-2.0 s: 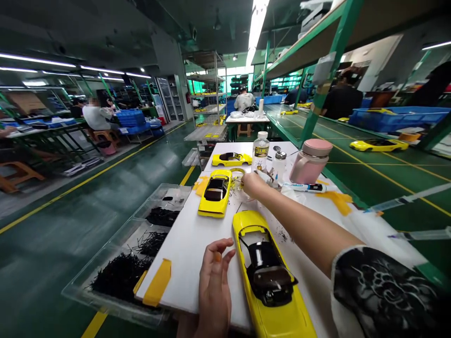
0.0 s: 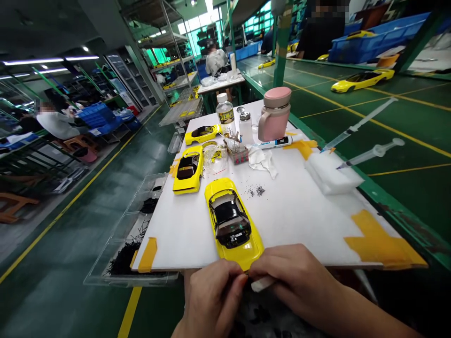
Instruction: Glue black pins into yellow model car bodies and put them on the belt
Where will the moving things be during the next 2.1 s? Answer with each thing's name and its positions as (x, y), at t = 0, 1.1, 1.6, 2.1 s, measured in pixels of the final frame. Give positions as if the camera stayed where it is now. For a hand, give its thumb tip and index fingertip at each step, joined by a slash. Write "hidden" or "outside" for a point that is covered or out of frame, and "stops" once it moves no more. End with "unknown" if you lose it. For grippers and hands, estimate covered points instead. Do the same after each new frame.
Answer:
metal tweezers: (261, 283) (263, 240) (259, 238) (259, 239)
left hand: (242, 279)/(245, 284) (204, 241)/(197, 231) (207, 239)/(200, 226) (224, 238)/(207, 210)
right hand: (263, 274)/(251, 283) (253, 235)/(246, 240) (249, 234)/(246, 239) (251, 233)/(245, 236)

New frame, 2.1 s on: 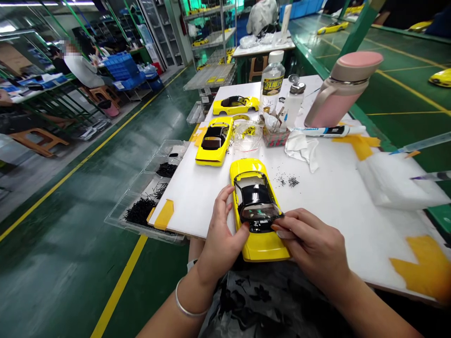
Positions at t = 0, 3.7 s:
left hand: (248, 220)/(234, 188) outside/(336, 271)

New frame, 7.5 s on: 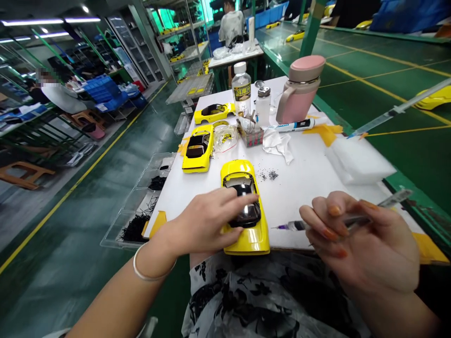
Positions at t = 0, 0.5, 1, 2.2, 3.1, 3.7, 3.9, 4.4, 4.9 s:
metal tweezers: (359, 219) (302, 241) (286, 239) (298, 249) (335, 238) (320, 212) (319, 207) (307, 209) (356, 193)
glue syringe with purple needle: (338, 219) (230, 241) (211, 236) (222, 238) (254, 234) (248, 228) (249, 226) (240, 226) (315, 197)
left hand: (238, 217)/(254, 194) (208, 173)/(210, 168) (205, 184)/(206, 167) (216, 183)/(220, 180) (213, 182)/(216, 178) stops
right hand: (362, 196)/(335, 216) (279, 227)/(264, 242) (262, 226)/(255, 238) (272, 235)/(265, 255) (305, 221)/(302, 240) (289, 205)/(287, 219) (289, 203)/(285, 215) (276, 210)/(274, 229) (336, 180)/(334, 195)

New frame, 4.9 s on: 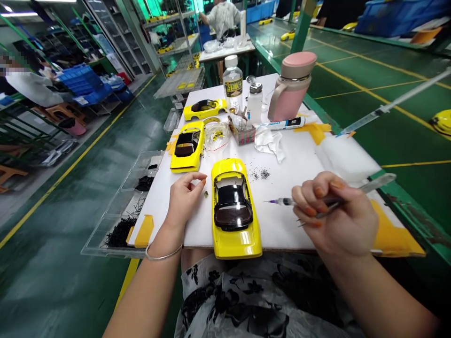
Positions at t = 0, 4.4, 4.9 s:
metal tweezers: (349, 195) hidden outside
glue syringe with purple needle: (310, 201) hidden (401, 137)
left hand: (204, 182)/(206, 179) (208, 146)/(206, 144) (206, 147)/(206, 151)

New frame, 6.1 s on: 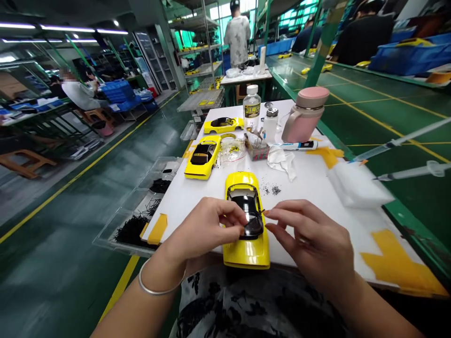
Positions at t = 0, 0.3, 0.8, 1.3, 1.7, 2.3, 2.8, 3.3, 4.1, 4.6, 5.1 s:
metal tweezers: hidden hidden hidden (268, 261) (262, 263) (258, 267) (289, 271) (334, 277) (292, 290) (291, 295) (274, 278)
thin black plastic strip: (256, 215) (249, 246) (251, 252) (246, 239) (245, 239) (242, 238) hidden hidden hidden hidden hidden
left hand: (242, 233)/(248, 230) (236, 263)/(243, 256) (223, 239)/(225, 238) (212, 217)/(213, 217) (214, 218)/(215, 208) (229, 231)/(223, 197) (228, 234)/(231, 198) (229, 231)/(229, 197) stops
right hand: (273, 222)/(266, 217) (271, 239)/(258, 240) (272, 247)/(264, 248) (257, 242)/(254, 242) (256, 242)/(255, 246) (257, 243)/(257, 251) (276, 247)/(268, 236) (318, 254)/(284, 244) (271, 258)/(255, 255) (273, 260)/(258, 260) (260, 248)/(250, 246)

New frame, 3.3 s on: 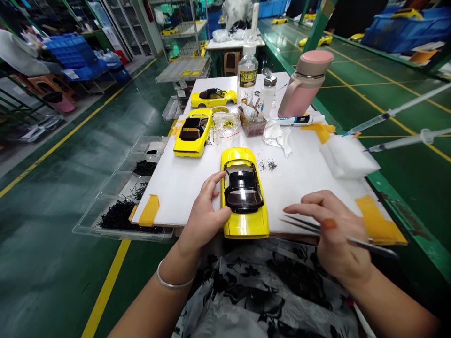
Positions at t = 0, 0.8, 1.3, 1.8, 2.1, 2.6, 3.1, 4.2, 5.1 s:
metal tweezers: (338, 237) (296, 252) (295, 257) (272, 244) (306, 252) hidden hidden (306, 159) (293, 165)
right hand: (324, 218)/(286, 213) (274, 227)/(258, 226) (275, 229)/(262, 230) (260, 220)/(249, 219) (275, 229)/(266, 226) (289, 223)/(268, 213) (277, 215)/(259, 211) (279, 163)/(282, 163) (272, 164)/(271, 165)

